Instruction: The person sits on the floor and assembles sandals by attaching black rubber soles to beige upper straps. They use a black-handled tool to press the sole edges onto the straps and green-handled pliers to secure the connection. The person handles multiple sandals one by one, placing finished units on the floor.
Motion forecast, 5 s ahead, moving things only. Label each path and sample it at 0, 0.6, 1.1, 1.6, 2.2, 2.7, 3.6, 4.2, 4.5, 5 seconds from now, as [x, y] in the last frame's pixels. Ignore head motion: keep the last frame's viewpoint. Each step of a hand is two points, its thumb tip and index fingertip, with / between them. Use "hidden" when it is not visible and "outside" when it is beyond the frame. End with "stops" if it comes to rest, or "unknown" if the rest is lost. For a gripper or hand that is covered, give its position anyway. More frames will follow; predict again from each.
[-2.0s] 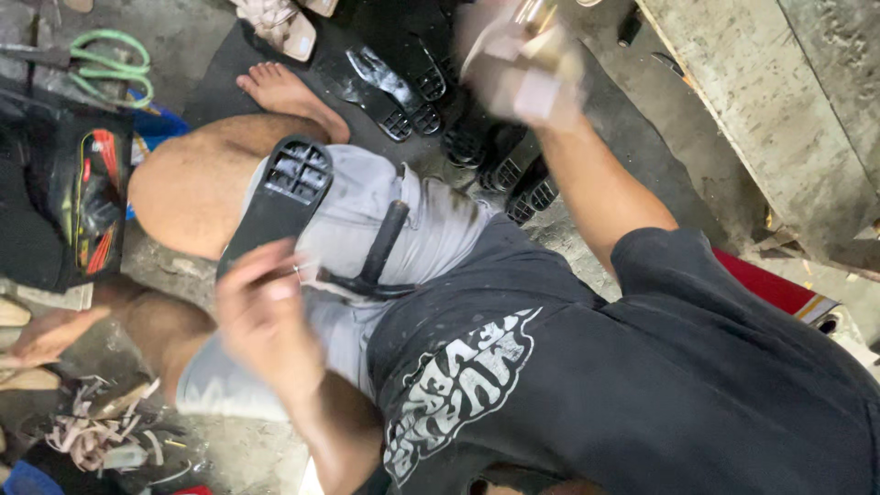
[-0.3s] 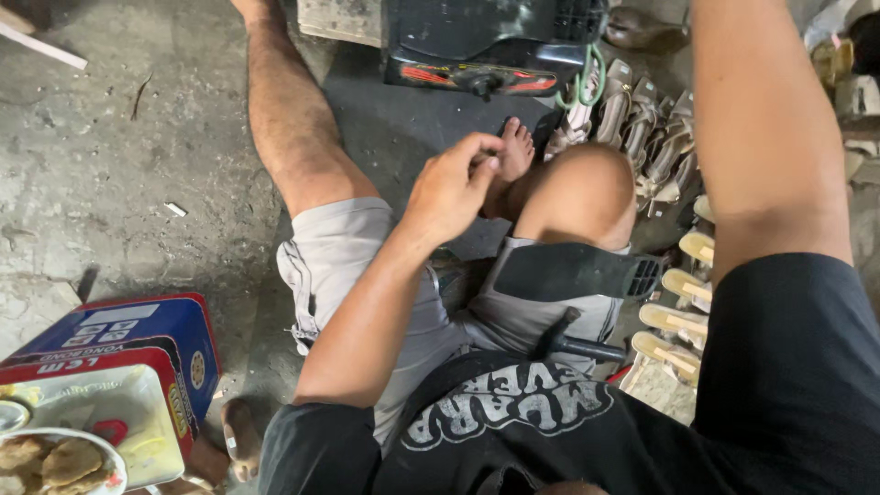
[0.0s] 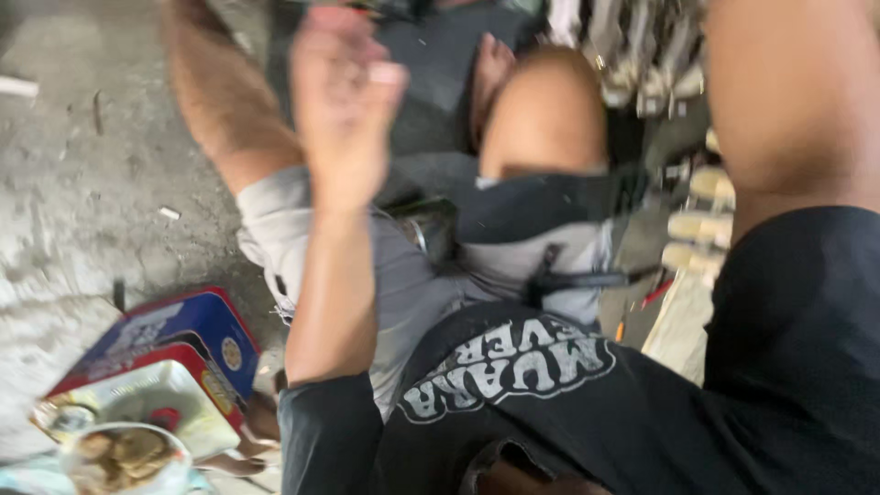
beige sandal upper with gold ornament: hidden [449, 243] [450, 237] [444, 223] [426, 223] [429, 232] [478, 188] [477, 192] [473, 203] [507, 211]
black rubber sole: [547, 206] [537, 164] [633, 273] [519, 306] [490, 281] [489, 282] [473, 231] [520, 204] [515, 206] [517, 242]
left hand: [395, 78]/[338, 18] [429, 214]/[389, 153] [436, 212]/[386, 154] [430, 216]/[405, 161] [375, 290]/[438, 184] [443, 287]/[446, 190] [362, 246]/[339, 191] [486, 257]/[469, 263] [490, 261]/[476, 232] [506, 251]/[495, 202]
right hand: [502, 98]/[486, 86] [611, 164]/[614, 156] [662, 268]/[670, 204] [531, 274]/[506, 241] [506, 233]/[502, 196] [504, 240]/[497, 201] [564, 254]/[572, 233] [549, 162]/[568, 144] [549, 160]/[560, 144] [531, 220]/[538, 197]

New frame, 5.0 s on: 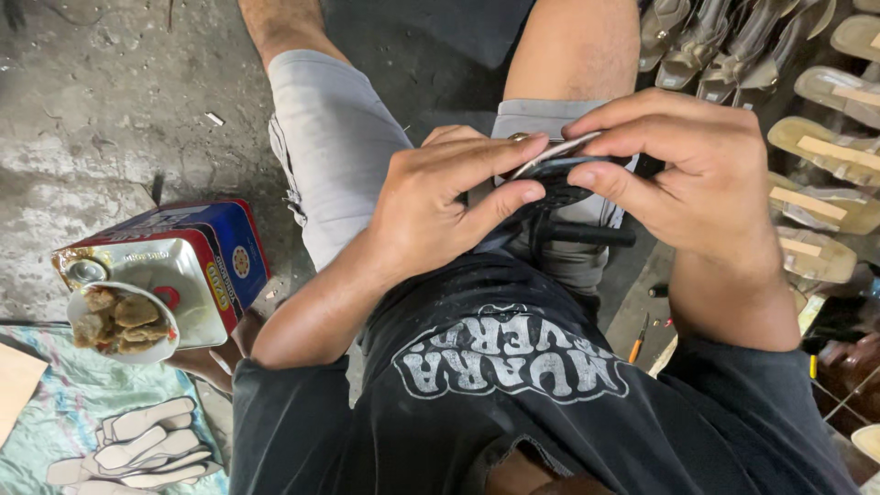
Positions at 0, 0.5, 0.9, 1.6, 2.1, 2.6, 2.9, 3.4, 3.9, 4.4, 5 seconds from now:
beige sandal upper with gold ornament: [550, 151] [558, 144] [537, 168] [486, 151] [502, 145] [555, 124] [543, 144] [511, 138] [511, 147] [517, 154] [716, 253]
black rubber sole: [553, 186] [538, 190] [544, 204] [504, 119] [506, 124] [550, 108] [552, 109] [515, 126] [518, 124] [523, 133] [750, 152]
left hand: [539, 195]/[541, 137] [521, 175]/[521, 143] [512, 195]/[514, 163] [432, 108]/[415, 78] [559, 154]/[574, 129] [554, 121]/[556, 102] [556, 124]/[548, 114] [564, 150]/[571, 123] [577, 156]/[590, 126] [574, 170]/[591, 138] [664, 237]/[681, 174]
right hand: [573, 167]/[587, 142] [590, 162]/[613, 142] [591, 179]/[611, 158] [571, 158]/[585, 132] [571, 157]/[592, 126] [619, 141]/[644, 89] [621, 127]/[631, 114] [621, 169]/[632, 132] [612, 180]/[633, 144] [610, 191]/[630, 152] [734, 296]/[799, 227]

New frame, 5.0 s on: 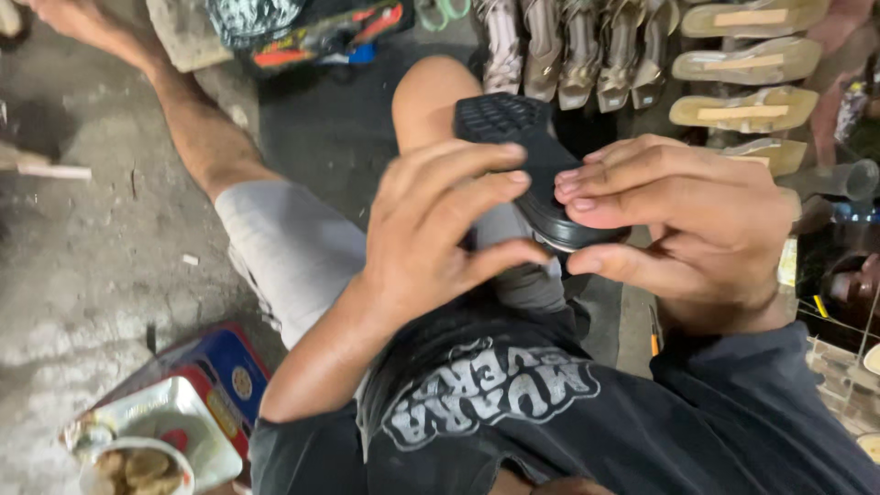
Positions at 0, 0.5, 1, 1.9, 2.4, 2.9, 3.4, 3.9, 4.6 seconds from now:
beige sandal upper with gold ornament: [547, 241] [489, 267] [338, 250] [420, 299] [419, 287] [441, 276] [489, 182] stops
black rubber sole: [533, 162] [469, 187] [319, 212] [413, 286] [414, 274] [413, 272] [472, 169] [465, 169] [472, 163]
black-handled metal tool: [516, 262] [516, 262] [516, 262] [519, 292] [520, 278] [594, 265] [610, 141] [600, 141] [597, 148]
left hand: [519, 241]/[498, 192] [490, 286]/[460, 235] [253, 245]/[233, 213] [442, 313]/[406, 258] [446, 304]/[410, 254] [422, 296]/[378, 256] [402, 236]/[392, 207] [406, 236]/[380, 200] [422, 210]/[411, 186]
right hand: [571, 268]/[582, 204] [508, 279]/[491, 227] [511, 266]/[486, 243] [451, 289]/[458, 274] [445, 283]/[446, 269] [503, 243]/[494, 229] [568, 140]/[566, 135] [554, 139]/[554, 131] [548, 144]/[552, 127]

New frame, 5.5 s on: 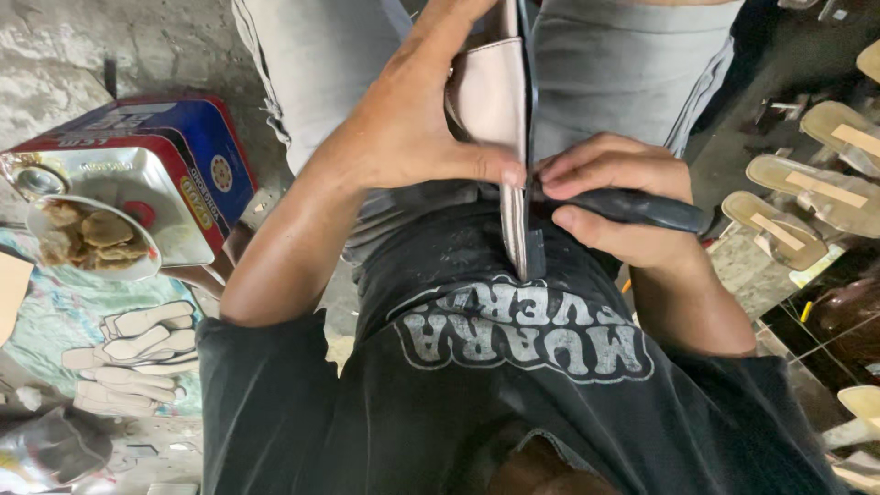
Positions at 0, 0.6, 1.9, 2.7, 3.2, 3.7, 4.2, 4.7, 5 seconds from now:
beige sandal upper with gold ornament: [495, 110] [511, 133] [576, 121] [556, 167] [601, 170] [543, 189] [524, 197] [495, 177] [497, 183]
black rubber sole: [531, 117] [547, 136] [612, 119] [598, 141] [655, 162] [566, 199] [546, 202] [514, 174] [515, 169]
black-handled metal tool: [626, 208] [636, 208] [690, 205] [703, 231] [791, 260] [664, 237] [631, 236] [626, 223] [623, 237]
left hand: [513, 182]/outside [519, 209]/[522, 19] [582, 194]/[621, 42] [584, 196]/[604, 123] [632, 228]/[679, 100] [549, 241]/[599, 157] [536, 230]/[577, 181] [530, 239]/[528, 215] [515, 245]/[539, 136]
right hand: [550, 215]/[549, 182] [561, 224]/[558, 205] [619, 201]/[627, 178] [626, 217]/[635, 197] [669, 237]/[685, 220] [588, 241]/[594, 225] [568, 236]/[573, 224] [568, 244]/[565, 228] [565, 259]/[558, 244]

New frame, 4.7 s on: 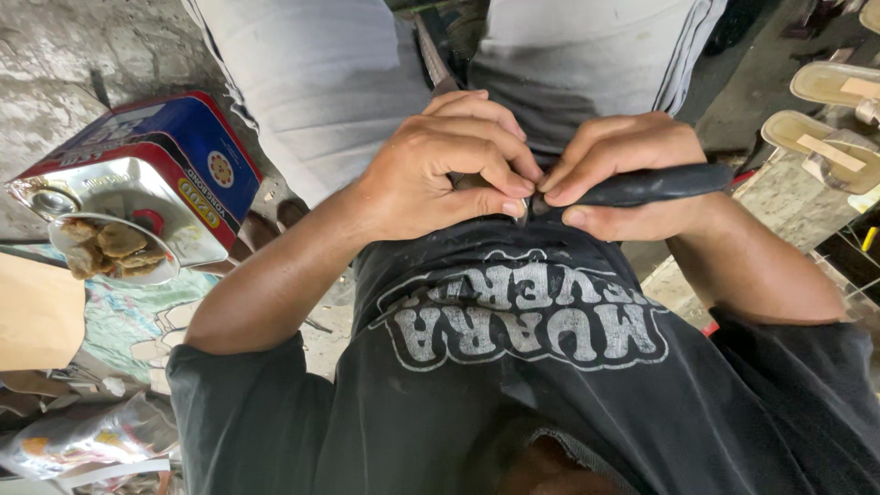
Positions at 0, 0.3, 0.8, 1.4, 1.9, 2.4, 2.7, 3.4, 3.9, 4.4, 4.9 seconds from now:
beige sandal upper with gold ornament: [470, 151] [472, 159] [486, 166] [453, 99] [484, 141] [497, 176] [511, 186] [512, 190] [509, 198] [554, 92] [647, 40]
black rubber sole: [492, 144] [491, 139] [508, 156] [458, 85] [507, 124] [514, 133] [532, 134] [537, 137] [544, 137] [631, 67] [658, 105]
black-handled metal tool: [633, 187] [628, 205] [614, 194] [604, 202] [628, 223] [663, 195] [656, 211] [665, 187] [675, 148] [616, 195] [649, 160]
left hand: [518, 218]/[513, 191] [504, 225]/[513, 96] [500, 226]/[528, 106] [522, 170]/[514, 87] [505, 216]/outside [477, 182]/[490, 29] [522, 201]/[549, 110] [504, 197]/[506, 32] [507, 193]/[518, 49] [545, 178]/[609, 15] [539, 39]/outside
right hand: [566, 218]/[560, 200] [562, 235]/[552, 220] [554, 222]/[546, 206] [537, 190]/[564, 146] [562, 236]/[565, 204] [582, 219]/[580, 192] [580, 240]/[582, 217] [564, 214]/[566, 191] [574, 204]/[567, 185] [617, 198]/[597, 127] [762, 79]/[778, 30]

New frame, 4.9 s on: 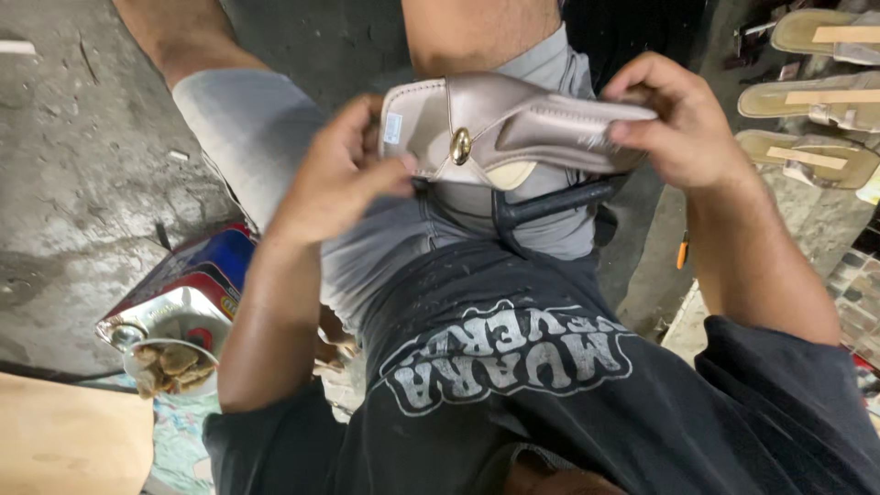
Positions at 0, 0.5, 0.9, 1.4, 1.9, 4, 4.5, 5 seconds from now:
beige sandal upper with gold ornament: [502, 131] [493, 141] [471, 41] [427, 7] outside hidden hidden hidden
left hand: [416, 153]/[399, 91] [452, 166]/[440, 131] [408, 112]/[411, 52] [416, 33]/outside [460, 105]/outside outside outside outside
right hand: [605, 131]/[606, 96] [516, 125]/[528, 100] [541, 67]/[542, 67] [470, 56]/[458, 19] [486, 122]/outside unknown

